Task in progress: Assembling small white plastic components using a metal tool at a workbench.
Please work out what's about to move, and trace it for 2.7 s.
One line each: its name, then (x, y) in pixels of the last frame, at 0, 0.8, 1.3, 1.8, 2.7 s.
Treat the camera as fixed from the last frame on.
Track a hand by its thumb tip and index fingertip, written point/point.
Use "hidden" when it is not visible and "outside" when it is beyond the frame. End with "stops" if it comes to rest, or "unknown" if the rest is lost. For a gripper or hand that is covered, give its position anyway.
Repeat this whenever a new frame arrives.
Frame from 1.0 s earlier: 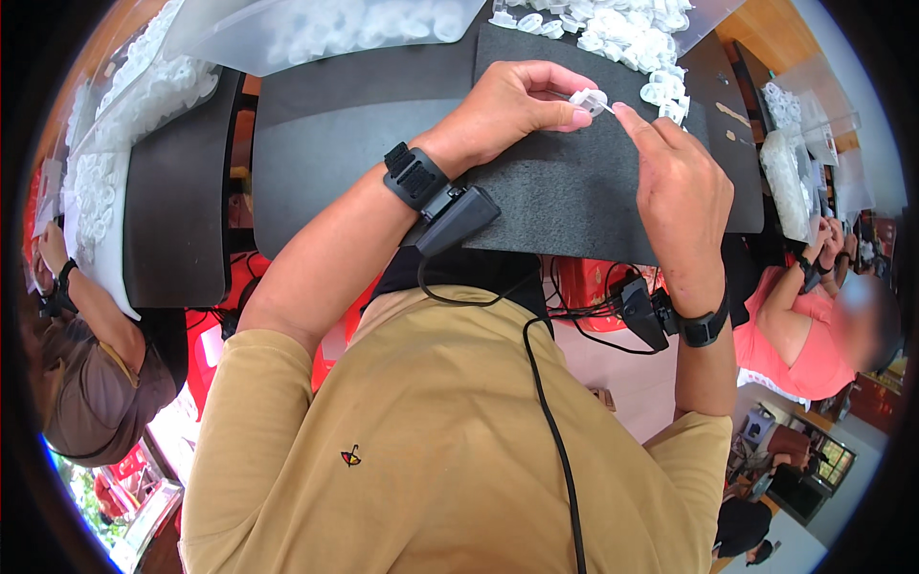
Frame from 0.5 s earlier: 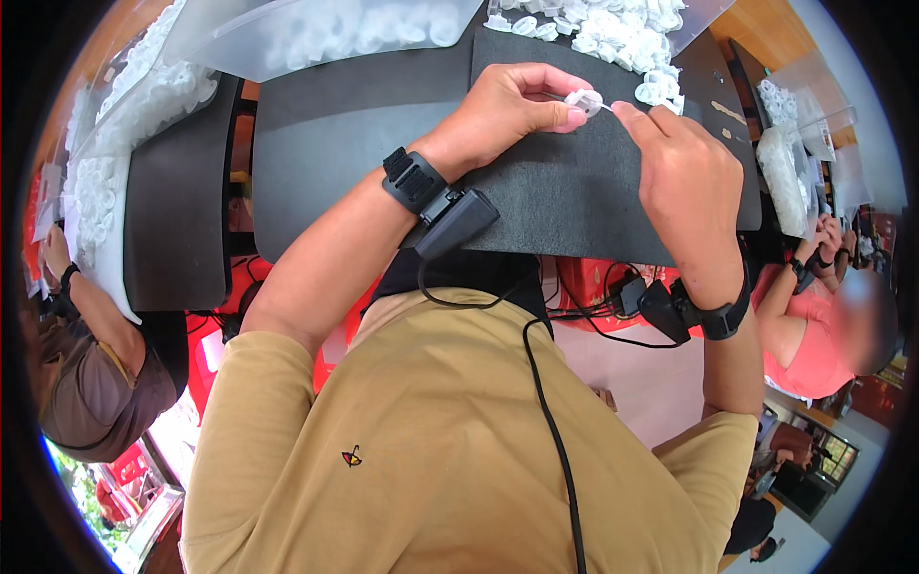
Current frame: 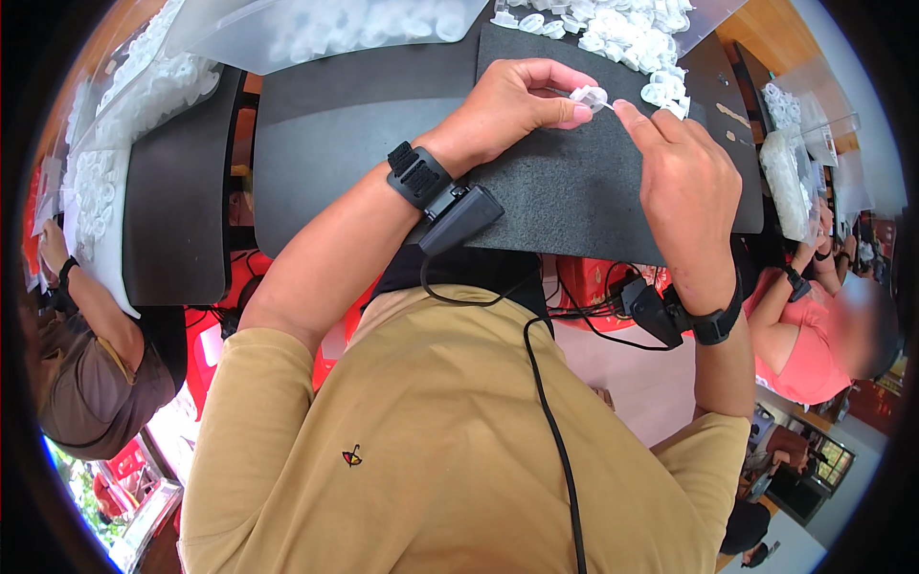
small white plastic component: (589, 98) (587, 100) (587, 102) (586, 99) (603, 118)
thin metal tool: (610, 106) (611, 104) (604, 107) (606, 106) (617, 135)
left hand: (584, 113)/(590, 88) (584, 116)/(588, 90) (584, 118)/(588, 92) (581, 113)/(586, 89) (597, 125)/(606, 102)
right hand: (653, 148)/(631, 112) (651, 144)/(634, 112) (641, 142)/(627, 111) (646, 143)/(629, 112) (605, 149)/(607, 90)

